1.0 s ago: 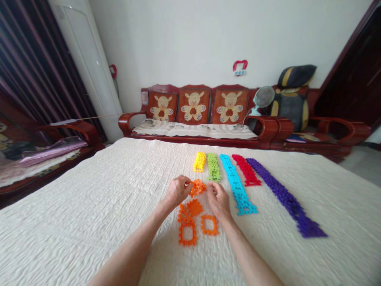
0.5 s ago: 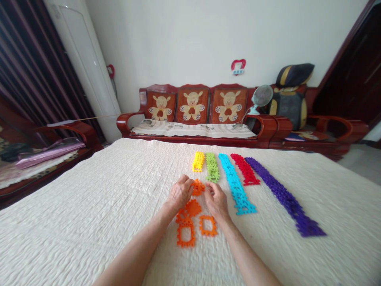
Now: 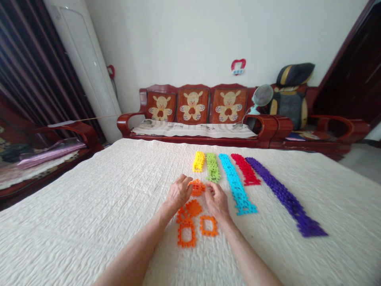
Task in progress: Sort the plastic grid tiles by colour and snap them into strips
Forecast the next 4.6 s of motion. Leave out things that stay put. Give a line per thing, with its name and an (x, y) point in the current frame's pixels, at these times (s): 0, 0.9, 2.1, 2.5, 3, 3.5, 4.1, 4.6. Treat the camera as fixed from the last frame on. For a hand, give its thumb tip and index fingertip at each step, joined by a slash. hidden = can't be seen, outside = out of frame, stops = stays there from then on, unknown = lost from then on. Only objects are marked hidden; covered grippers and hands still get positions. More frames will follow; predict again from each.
solid orange square tile: (193, 208) (195, 194) (197, 189) (197, 187) (198, 189) (195, 189) (195, 193) (195, 194)
left hand: (190, 184)/(193, 181) (190, 193)/(191, 193) (191, 185)/(194, 185) (193, 184)/(194, 186) (194, 194)/(194, 189) (193, 198)/(195, 184) (195, 200)/(200, 184) (196, 200)/(201, 185)
right hand: (208, 189)/(206, 184) (209, 189)/(206, 183) (205, 191)/(202, 185) (206, 188)/(202, 185) (206, 188)/(202, 188) (205, 190)/(201, 185) (199, 199)/(197, 183) (199, 199)/(198, 184)

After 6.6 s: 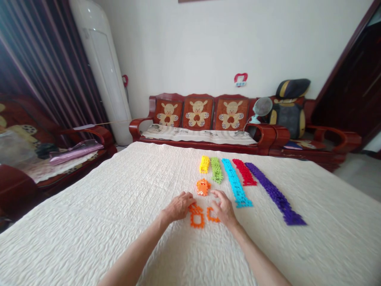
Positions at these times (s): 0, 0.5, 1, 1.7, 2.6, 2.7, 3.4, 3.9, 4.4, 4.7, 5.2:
orange triangle tile: (194, 208) (196, 202) (190, 194) (188, 192) (186, 186) (188, 180) (199, 177) (200, 178) stops
orange square frame tile: (213, 214) (213, 214) (214, 215) (204, 193) (203, 185) stops
left hand: (189, 205)/(196, 205) (191, 201)/(197, 201) (185, 193)/(188, 191) (182, 191)/(185, 188) (180, 186)/(183, 184) (183, 181)/(185, 180) (194, 177)/(196, 177) (196, 179)/(199, 180) (197, 179)/(200, 180) (199, 178)/(199, 178) (196, 180)/(199, 179)
right hand: (214, 201)/(211, 192) (213, 190)/(211, 185) (213, 208)/(208, 198) (208, 191)/(206, 189) (207, 188)/(207, 181) stops

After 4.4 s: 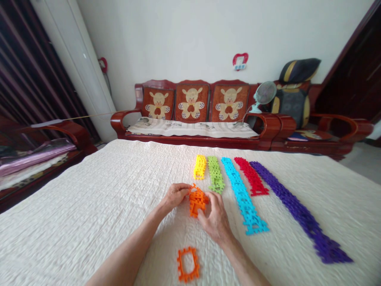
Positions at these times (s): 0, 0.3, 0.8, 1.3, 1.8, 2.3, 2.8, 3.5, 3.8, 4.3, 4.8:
left hand: (189, 191)/(193, 191) (192, 190)/(193, 189) (189, 191)/(192, 188) (188, 191)/(193, 190) (188, 193)/(194, 190) (189, 193)/(196, 192) (188, 195)/(195, 193) (189, 195)/(195, 192) (180, 194)/(184, 190) (178, 251)/(179, 243) (179, 250)/(182, 247)
right hand: (202, 208)/(205, 193) (202, 208)/(204, 192) (202, 208)/(204, 193) (202, 208)/(204, 193) (203, 208)/(204, 193) (203, 208)/(204, 192) (202, 207)/(204, 192) (202, 207)/(204, 192) (210, 198)/(212, 190) (213, 219)/(208, 214) (192, 256)/(191, 246)

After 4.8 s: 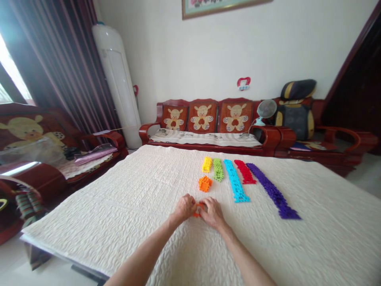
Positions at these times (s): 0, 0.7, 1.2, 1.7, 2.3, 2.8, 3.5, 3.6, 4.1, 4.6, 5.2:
orange square frame tile: (199, 210) (202, 198) (203, 199) (204, 185) hidden hidden hidden hidden hidden hidden hidden
left hand: (193, 205)/(194, 205) (193, 201)/(200, 196) (198, 201)/(205, 196) (200, 189)/(205, 181) (197, 188)/(198, 178) (190, 184)/(195, 183) (189, 201)/(193, 198) (188, 201)/(193, 198) (188, 194)/(191, 196) (183, 186)/(186, 185) (197, 183)/(200, 181)
right hand: (200, 208)/(200, 204) (204, 203)/(203, 194) (206, 203)/(202, 193) (208, 190)/(204, 180) (208, 189)/(211, 177) (216, 185)/(214, 182) (217, 194)/(213, 191) (217, 193)/(213, 192) (217, 192)/(213, 192) (216, 191)/(213, 190) (229, 186)/(224, 184)

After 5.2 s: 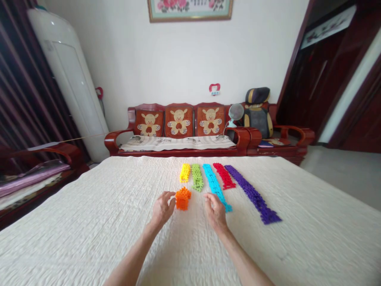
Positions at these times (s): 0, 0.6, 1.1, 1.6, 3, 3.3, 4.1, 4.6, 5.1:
stack of orange grid tiles: (183, 199) (190, 199) (174, 198) (141, 187) (103, 201) stops
row of green grid tiles: (197, 177) (197, 177) (197, 177) (197, 177) (197, 177) (197, 177) (197, 177) (186, 179) (187, 172)
row of light blue grid tiles: (214, 185) (214, 185) (209, 178) (211, 177) (211, 177) (211, 177) (208, 179) (196, 179) (174, 185)
row of red grid tiles: (224, 176) (224, 176) (224, 176) (224, 176) (224, 176) (222, 176) (219, 182) (197, 188) (182, 201)
row of purple grid tiles: (251, 193) (248, 194) (238, 203) (231, 214) stops
left hand: (173, 198)/(177, 195) (190, 200)/(191, 197) (170, 203)/(170, 201) unknown
right hand: (209, 198)/(204, 196) (241, 192)/(241, 187) (193, 198)/(191, 191) (142, 194)/(140, 193) (221, 167)/(222, 166) (217, 171)/(218, 171) (204, 168)/(206, 170) (191, 172)/(193, 171) (227, 176)/(230, 179)

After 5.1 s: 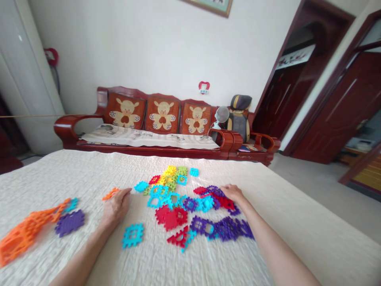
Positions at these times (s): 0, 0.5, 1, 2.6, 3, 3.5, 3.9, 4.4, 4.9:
row of yellow grid tiles: (169, 176) (169, 176) (169, 176) (168, 174) (157, 175) (150, 177) (146, 178) stops
row of green grid tiles: (176, 180) (176, 180) (176, 180) (176, 180) (165, 185) stops
row of light blue grid tiles: (167, 197) (167, 197) (167, 197) (167, 197) (149, 201) (150, 205) stops
row of red grid tiles: (173, 217) (173, 217) (183, 226) (176, 194) (176, 194) (176, 194) (176, 194) (176, 194) (199, 203)
row of purple grid tiles: (223, 228) (206, 226) (199, 223) (168, 235) stops
left hand: (127, 195)/(132, 191) (116, 217)/(124, 210) (111, 230)/(120, 222) (118, 207)/(125, 207) (116, 206)/(123, 201) (116, 206)/(123, 200) (116, 205)/(123, 200) (162, 187)/(164, 184) (205, 206)/(199, 191)
right hand: (220, 184)/(221, 186) (202, 186)/(200, 181) (216, 211)/(217, 208) (176, 170)/(179, 171) (163, 170)/(163, 172) unknown

